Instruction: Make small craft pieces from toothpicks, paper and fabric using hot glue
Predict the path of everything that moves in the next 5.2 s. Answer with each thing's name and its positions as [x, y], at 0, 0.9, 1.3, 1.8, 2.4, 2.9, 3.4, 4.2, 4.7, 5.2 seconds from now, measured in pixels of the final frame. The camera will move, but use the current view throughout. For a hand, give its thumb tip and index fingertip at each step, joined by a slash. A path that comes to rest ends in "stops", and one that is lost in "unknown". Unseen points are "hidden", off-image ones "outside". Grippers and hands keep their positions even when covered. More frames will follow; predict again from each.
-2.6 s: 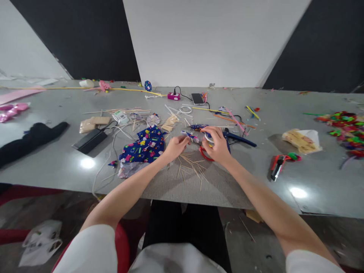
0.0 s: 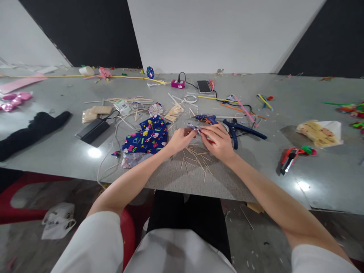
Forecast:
small blue patterned fabric and toothpick umbrella: [193, 127] [195, 129] [196, 130] [197, 131] [198, 131] [198, 131] [197, 131] [187, 123] stops
left hand: [197, 129]/[194, 139] [196, 134]/[196, 141] [197, 134]/[196, 142] [198, 135]/[197, 142] [199, 136]/[199, 143] [198, 135]/[197, 143] [197, 134]/[195, 142] [185, 126]/[187, 132] [186, 126]/[187, 132] unknown
right hand: [202, 137]/[197, 131] [202, 135]/[201, 128] [203, 134]/[202, 130] [204, 133]/[205, 133] [204, 133]/[206, 135] [203, 135]/[206, 134] [202, 137]/[204, 133] [207, 132]/[205, 132] [207, 133]/[207, 138] [206, 131]/[203, 134]

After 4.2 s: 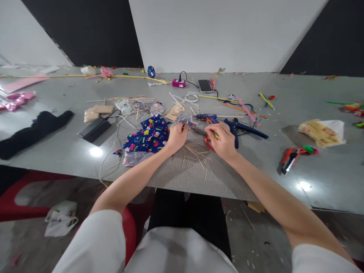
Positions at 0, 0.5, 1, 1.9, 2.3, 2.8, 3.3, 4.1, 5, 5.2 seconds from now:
small blue patterned fabric and toothpick umbrella: [188, 122] [188, 121] [186, 120] [182, 119] [182, 119] [192, 121] [196, 125] [199, 130] stops
right hand: [208, 131]/[206, 131] [208, 132]/[208, 137] [207, 130]/[204, 133] [219, 125]/[215, 136] [235, 116]/[227, 127] [228, 127]/[222, 124] [208, 136]/[209, 130] [205, 133]/[206, 131] stops

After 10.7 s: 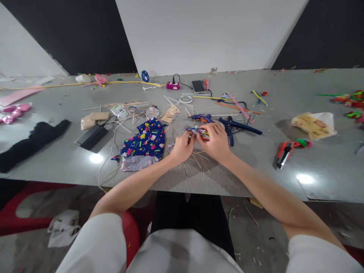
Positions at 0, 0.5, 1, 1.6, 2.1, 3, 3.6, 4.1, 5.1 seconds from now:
small blue patterned fabric and toothpick umbrella: [195, 131] [197, 131] [198, 129] [195, 127] [188, 126] [188, 133] stops
blue hot glue gun: [203, 118] [203, 118] [203, 118] [203, 118] [205, 118] [213, 111] [220, 109] [233, 103] [225, 106]
left hand: [194, 135]/[195, 139] [197, 140]/[197, 138] [195, 137]/[197, 136] [190, 129]/[192, 129] [181, 122]/[184, 127] [185, 125]/[184, 132] stops
right hand: [199, 133]/[199, 130] [201, 130]/[202, 129] [201, 128]/[204, 127] [207, 124]/[206, 127] [206, 122]/[212, 122] [216, 115]/[217, 117] [210, 118]/[219, 119] [218, 111]/[225, 115] [219, 111]/[227, 115]

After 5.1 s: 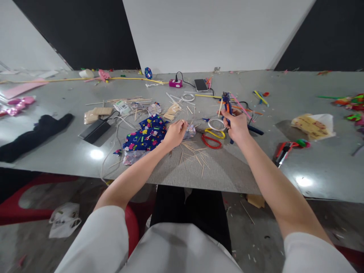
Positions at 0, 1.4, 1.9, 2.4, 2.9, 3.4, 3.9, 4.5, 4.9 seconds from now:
blue hot glue gun: [227, 104] hidden [224, 112] [210, 122] [209, 123] stops

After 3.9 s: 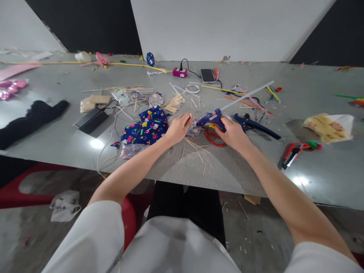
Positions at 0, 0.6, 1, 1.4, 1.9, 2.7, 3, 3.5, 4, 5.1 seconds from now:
small blue patterned fabric and toothpick umbrella: [193, 128] [193, 128] [194, 128] [194, 128] [194, 128] [196, 117] [194, 120] [195, 107] [190, 98] [206, 109]
blue hot glue gun: [213, 119] [213, 119] [212, 118] [214, 117] [221, 113] [226, 112] [223, 112] [219, 112] [225, 109] [219, 108]
left hand: [193, 119]/[191, 124] [193, 119]/[191, 125] [193, 119]/[191, 125] [193, 119]/[192, 124] [193, 119]/[192, 124] [186, 115]/[190, 115] [187, 112]/[189, 116] [180, 105]/[184, 109] [182, 109]/[184, 109] [198, 121]/[199, 115]
right hand: [215, 128]/[215, 123] [214, 128]/[215, 122] [214, 128]/[214, 121] [215, 127]/[215, 120] [216, 122]/[223, 121] [217, 121]/[224, 120] [217, 122]/[221, 120] [216, 120]/[221, 121] [224, 115]/[225, 121] [215, 134]/[220, 112]

